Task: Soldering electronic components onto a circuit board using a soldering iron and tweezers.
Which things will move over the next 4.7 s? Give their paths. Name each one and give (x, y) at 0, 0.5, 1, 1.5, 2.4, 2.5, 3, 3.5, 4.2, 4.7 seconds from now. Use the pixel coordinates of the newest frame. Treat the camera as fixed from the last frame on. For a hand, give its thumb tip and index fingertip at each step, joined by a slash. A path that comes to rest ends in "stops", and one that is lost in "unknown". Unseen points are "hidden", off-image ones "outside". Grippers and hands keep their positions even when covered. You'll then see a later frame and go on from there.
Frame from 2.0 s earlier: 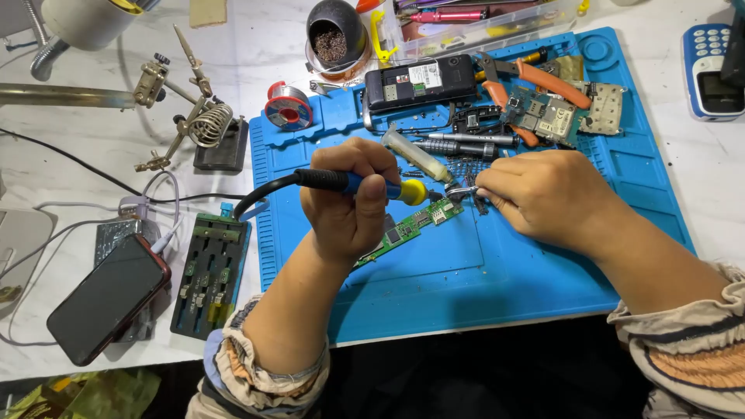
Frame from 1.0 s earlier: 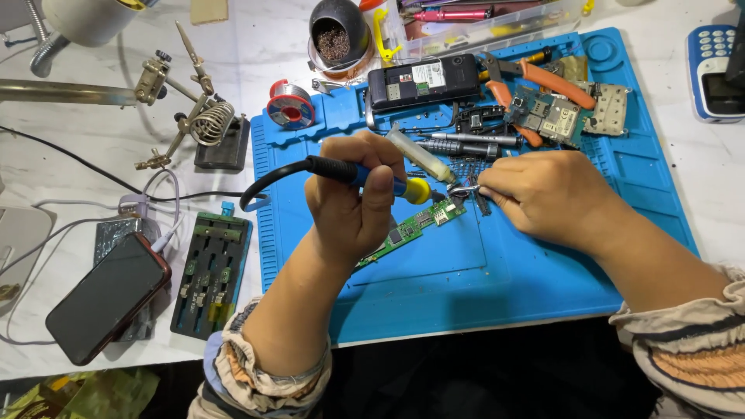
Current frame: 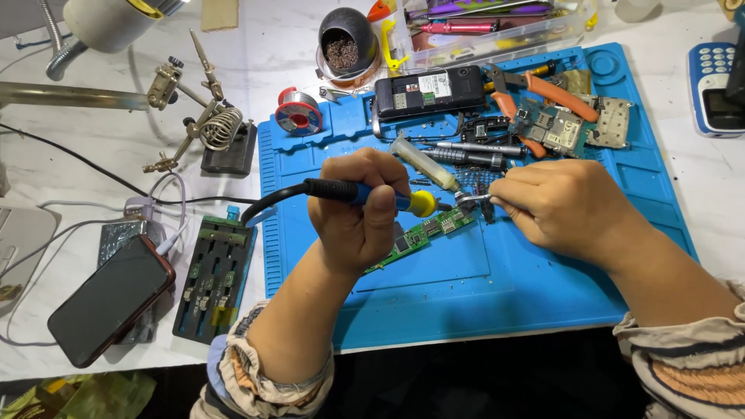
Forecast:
left hand: (386, 190)/(379, 185) (392, 196)/(384, 190) (396, 195)/(387, 189) (397, 192)/(388, 186) (398, 174)/(394, 175) (395, 178)/(395, 179) (393, 192)/(393, 190) (397, 191)/(397, 191) (402, 195)/(398, 193) (403, 199)/(399, 198)
right hand: (501, 198)/(498, 199) (496, 201)/(495, 196) (505, 196)/(495, 198) (500, 196)/(502, 202) (494, 191)/(505, 208) (492, 193)/(502, 206) (487, 194)/(494, 205) (487, 196)/(501, 212) (491, 194)/(508, 213) (490, 194)/(510, 212)

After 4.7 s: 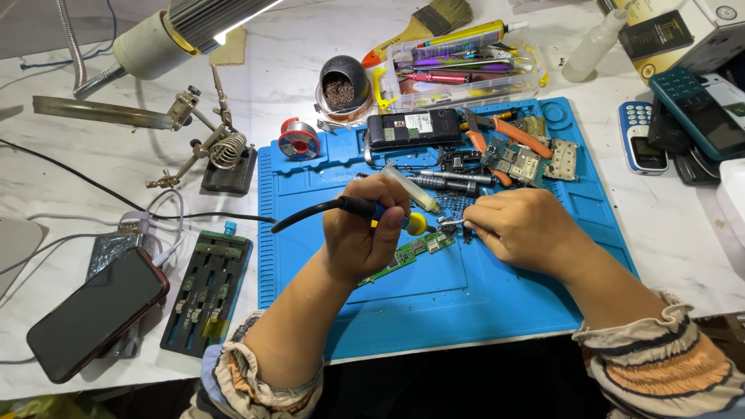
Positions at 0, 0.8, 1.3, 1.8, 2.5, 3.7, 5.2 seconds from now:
blue and yellow soldering iron: (385, 214) (395, 219) (396, 229) (392, 225) (394, 223) (390, 217) (386, 200)
left hand: (398, 209)/(394, 210) (407, 207)/(400, 213) (410, 222)/(407, 227) (404, 218)/(400, 222) (406, 214)/(402, 219) (402, 211)/(398, 212) (389, 187)/(391, 191)
right hand: (467, 214)/(484, 231) (470, 219)/(484, 231) (478, 209)/(478, 213) (473, 219)/(478, 224) (470, 215)/(483, 229) (474, 210)/(489, 225) (474, 217)/(489, 226)

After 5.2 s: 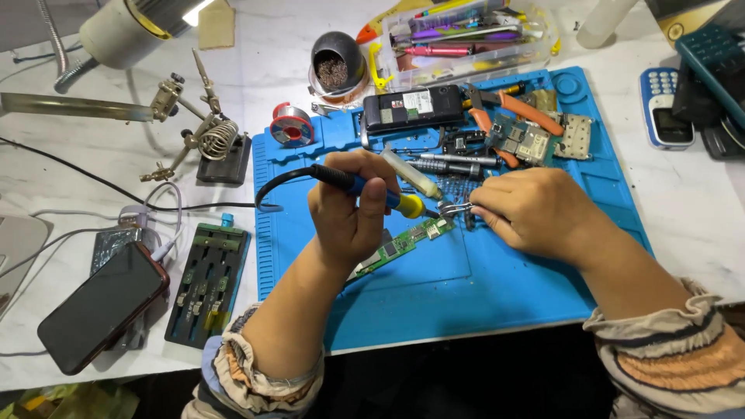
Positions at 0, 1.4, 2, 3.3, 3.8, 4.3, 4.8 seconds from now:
blue and yellow soldering iron: (372, 191) (376, 194) (373, 187) (382, 201) stops
left hand: (374, 177)/(379, 181) (380, 184)/(380, 184) (373, 174)/(377, 175) (388, 190)/(389, 192) (391, 194)/(391, 195) stops

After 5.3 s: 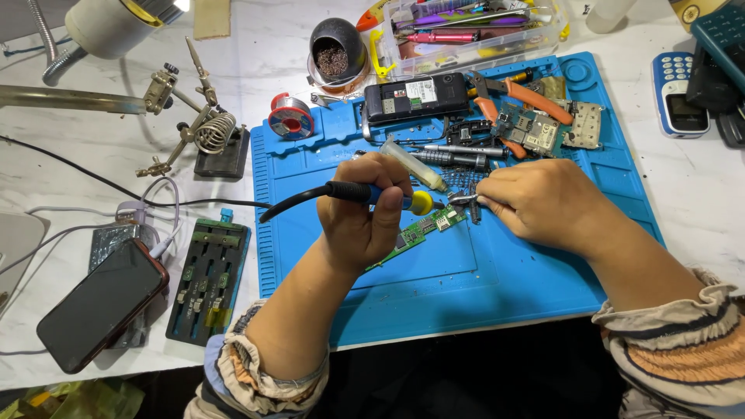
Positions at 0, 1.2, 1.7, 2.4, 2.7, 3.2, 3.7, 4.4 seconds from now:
right hand: (481, 187)/(501, 208) (481, 186)/(501, 208) (480, 187)/(503, 209) (481, 186)/(502, 209) (486, 198)/(484, 198) (486, 197)/(484, 199) (486, 196)/(484, 198) (482, 188)/(498, 205)

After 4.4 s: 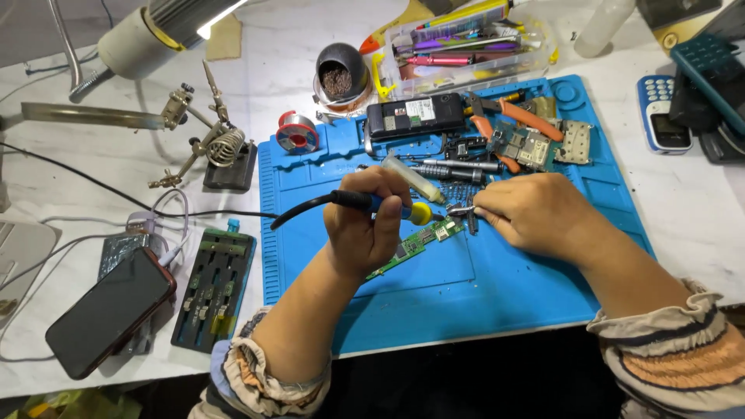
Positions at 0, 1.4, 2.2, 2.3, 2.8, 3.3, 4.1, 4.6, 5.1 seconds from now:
right hand: (478, 201)/(494, 217) (480, 198)/(500, 220) (476, 199)/(494, 216) (475, 202)/(496, 218) (476, 199)/(496, 219) (479, 200)/(501, 219) (483, 200)/(507, 223) (482, 203)/(500, 224) (491, 219)/(491, 224)

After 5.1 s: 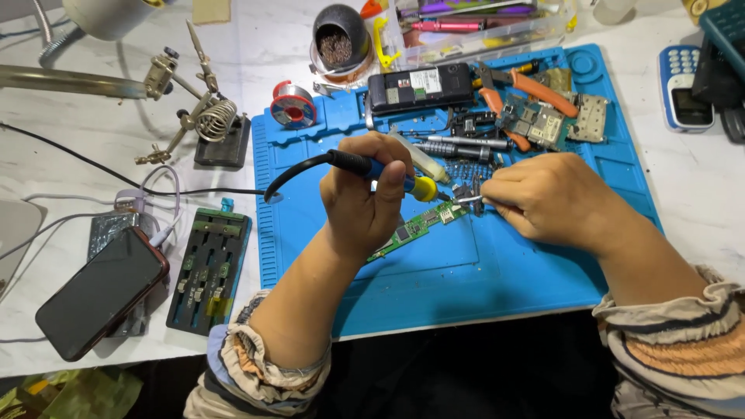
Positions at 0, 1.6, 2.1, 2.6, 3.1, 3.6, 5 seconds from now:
blue and yellow soldering iron: (389, 175) (401, 163) (400, 142) (352, 153) (363, 136) (373, 147) (385, 147)
metal tweezers: (473, 199) hidden hidden (523, 119) (471, 152) (468, 176) (466, 176)
left hand: (395, 167)/(392, 161) (412, 183)/(421, 152) (412, 165)/(407, 123) (360, 158)/(372, 148) (367, 122)/(374, 125) (386, 135)/(383, 139) (379, 133)/(378, 134)

